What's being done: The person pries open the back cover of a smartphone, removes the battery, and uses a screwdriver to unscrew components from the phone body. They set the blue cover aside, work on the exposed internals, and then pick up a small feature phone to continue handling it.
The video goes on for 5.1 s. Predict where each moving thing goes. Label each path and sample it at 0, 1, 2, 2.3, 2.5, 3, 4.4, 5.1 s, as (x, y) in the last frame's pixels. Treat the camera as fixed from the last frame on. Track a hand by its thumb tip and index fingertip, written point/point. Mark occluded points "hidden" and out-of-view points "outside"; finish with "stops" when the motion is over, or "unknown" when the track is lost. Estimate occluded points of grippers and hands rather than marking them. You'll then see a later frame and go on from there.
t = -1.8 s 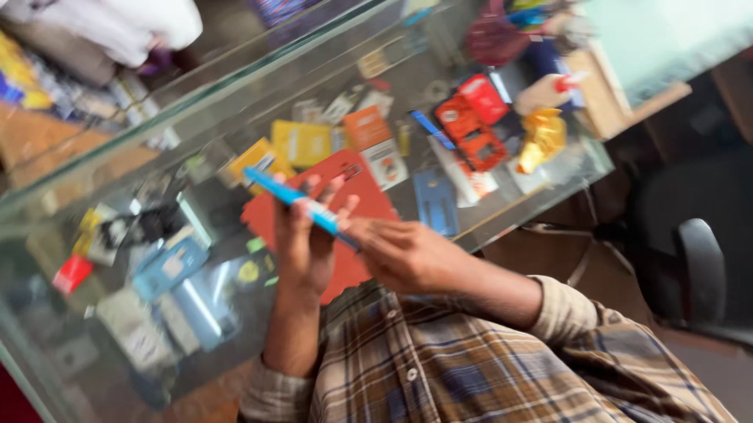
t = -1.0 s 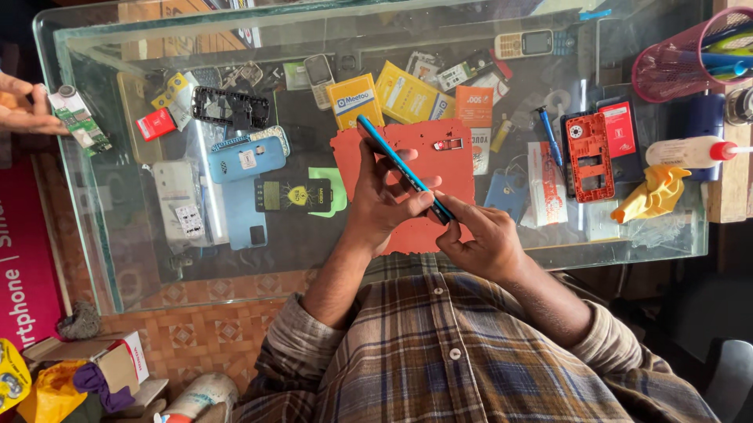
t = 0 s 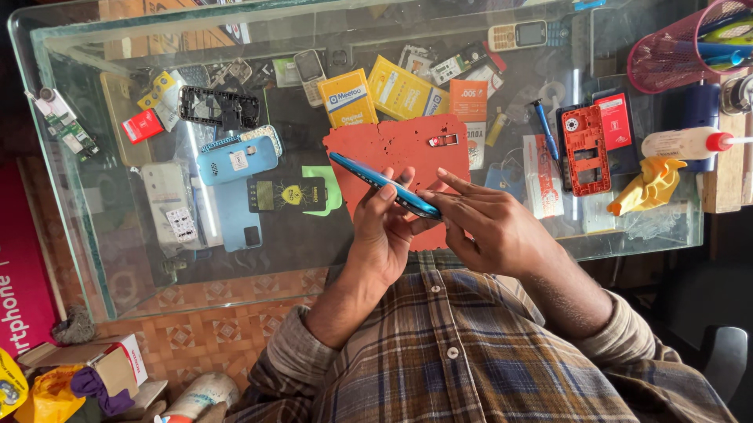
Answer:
smartphone body: (384, 189) (354, 186) (396, 196) (401, 194) (407, 197) (410, 199) (382, 191) (365, 201)
blue smartphone back cover: (386, 184) (356, 178) (404, 185) (421, 177) (425, 174) (424, 176) (407, 183) (503, 139)
left hand: (387, 188)/(393, 168) (329, 177)/(373, 167) (425, 238)/(381, 161) (429, 236)/(377, 154) (429, 239)/(375, 162) (406, 231)/(376, 161) (402, 233)/(398, 165) (343, 175)/(379, 161)
right hand: (452, 217)/(429, 192) (408, 214)/(378, 174) (432, 202)/(419, 151) (430, 191)/(418, 150) (441, 189)/(429, 166) (452, 200)/(443, 187) (415, 188)/(408, 164) (522, 137)/(526, 123)

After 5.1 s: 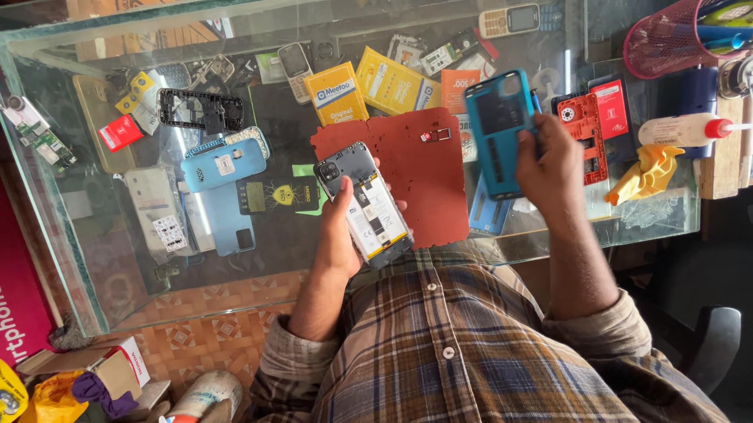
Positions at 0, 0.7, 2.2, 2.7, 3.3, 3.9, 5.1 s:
smartphone body: (364, 204) (370, 197) (409, 193) (420, 179) (405, 182) stops
blue precision screwdriver: (537, 103) (537, 103) (553, 117) (479, 146) (393, 211) (358, 222) (323, 226)
small SIM card tray: (435, 135) (431, 135) (498, 140) stops
left hand: (340, 180)/(376, 162) (336, 179)/(354, 177) (392, 240)/(338, 157) (423, 205)/(381, 144) (378, 215)/(351, 167) (378, 209)/(353, 171) (378, 210)/(362, 191)
right hand: (522, 133)/(527, 118) (431, 138)/(426, 127) (540, 104)/(556, 98) (476, 140)/(508, 127) (407, 204)/(434, 190) (394, 234)/(396, 230) (395, 211)/(382, 199)

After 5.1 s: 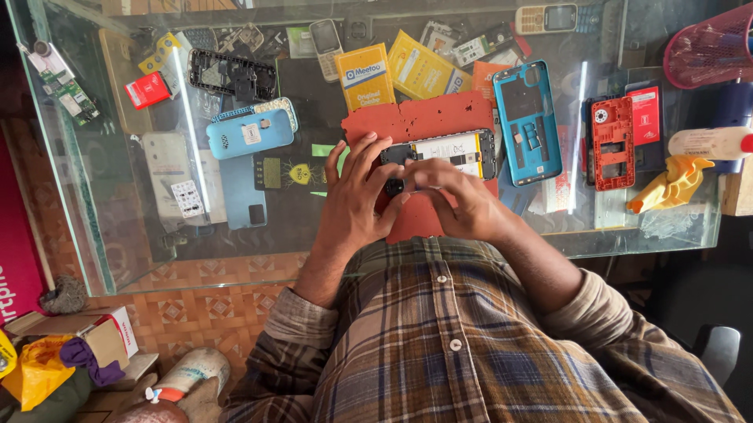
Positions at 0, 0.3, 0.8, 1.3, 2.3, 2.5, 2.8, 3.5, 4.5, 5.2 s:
blue precision screwdriver: (402, 180) (402, 179) (425, 177) (455, 159) (452, 151) (433, 160) (407, 173) (410, 173) (425, 165) (418, 167)
left hand: (407, 192)/(395, 172) (408, 188)/(399, 172) (408, 193)/(399, 174) (415, 193)/(411, 189) (397, 182)/(389, 177) (380, 173)/(378, 164) (379, 172)/(377, 163) (379, 174)/(382, 161) (383, 177)/(388, 159) (386, 184)/(387, 162)
right hand: (427, 195)/(421, 178) (425, 195)/(420, 179) (416, 192)/(429, 162) (451, 174)/(482, 128) (444, 168)/(485, 126) (425, 174)/(452, 148) (417, 193)/(422, 186) (420, 190)/(425, 168) (414, 180)/(426, 150) (426, 183)/(426, 162)

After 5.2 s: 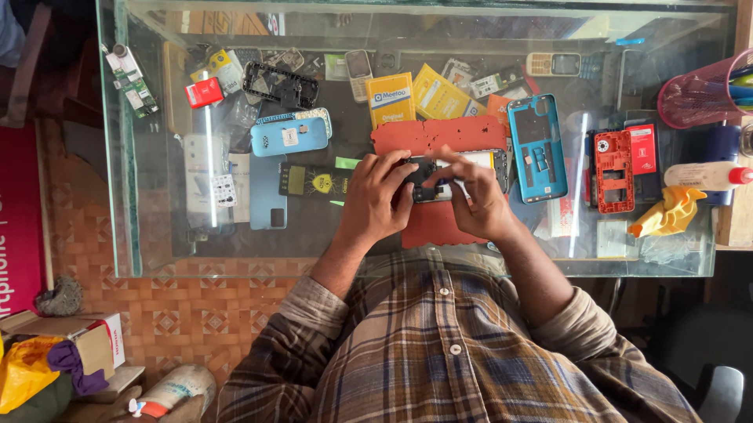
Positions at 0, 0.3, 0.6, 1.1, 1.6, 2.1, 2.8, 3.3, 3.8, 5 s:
blue precision screwdriver: (440, 170) (446, 174) (462, 154) (460, 152) (436, 166) (450, 142) (436, 146) (445, 137) (439, 139) (469, 130)
left hand: (409, 185)/(412, 166) (406, 186)/(411, 166) (408, 184)/(411, 164) (408, 180)/(404, 178) (410, 179)/(406, 176) (409, 177)/(407, 173) (412, 177)/(409, 171) (411, 175)/(409, 169) (415, 183)/(412, 177) (415, 169)/(412, 165)
right hand: (445, 188)/(449, 163) (440, 180)/(460, 148) (451, 168)/(484, 130) (449, 165)/(481, 130) (435, 174)/(446, 150) (441, 147)/(465, 118) (435, 154)/(435, 129) (429, 149)/(446, 113) (430, 152)/(447, 114) (456, 144)/(492, 96)

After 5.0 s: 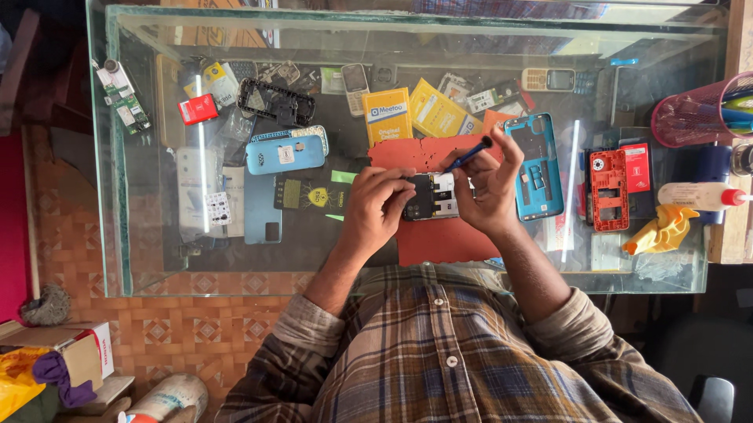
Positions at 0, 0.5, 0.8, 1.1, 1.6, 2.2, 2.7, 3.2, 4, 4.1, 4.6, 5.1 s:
blue precision screwdriver: (467, 155) (442, 186) (432, 189) (432, 197) (421, 198) (428, 194) (422, 190) (427, 189) (431, 187) (425, 191) (427, 196) (410, 219)
left hand: (412, 193)/(410, 189) (401, 195)/(399, 190) (400, 194)/(400, 189) (402, 195)/(400, 191) (403, 194)/(400, 190) (402, 194)/(401, 190) (402, 194)/(400, 188) (405, 194)/(403, 190) (395, 185)/(399, 182) (395, 186)/(398, 183) (389, 183)/(392, 173) (388, 184)/(392, 175)
right hand: (454, 168)/(491, 124) (430, 197)/(462, 162) (421, 200)/(441, 178) (416, 204)/(439, 184) (415, 203)/(422, 188) (421, 202)/(436, 179) (427, 204)/(433, 184) (421, 199)/(433, 174) (420, 197)/(443, 167) (417, 200)/(435, 177) (415, 200)/(436, 183) (414, 220)/(419, 208)

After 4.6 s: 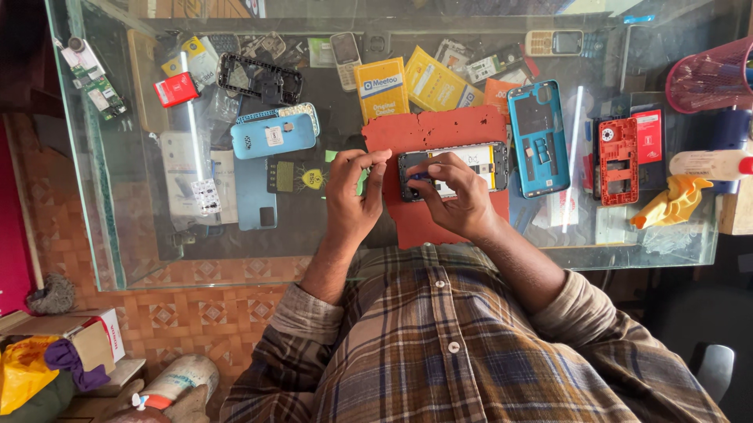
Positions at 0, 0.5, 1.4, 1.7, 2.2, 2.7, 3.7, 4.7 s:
blue precision screwdriver: (421, 176) (405, 202) (377, 244) (369, 238) (429, 173) (419, 170) (406, 177) (538, 148)
left hand: (381, 163)/(383, 153) (380, 165)/(384, 155) (374, 162)/(375, 155) (333, 151)/(334, 145) (372, 161)/(376, 160) (388, 162)/(391, 160) (361, 153)/(366, 151) (441, 155)/(437, 150)
right hand: (409, 181)/(431, 162) (408, 202)/(413, 190) (399, 203)/(381, 189) (395, 243)/(362, 237) (422, 186)/(429, 167) (411, 174)/(426, 149) (405, 188)/(413, 168) (529, 165)/(546, 130)

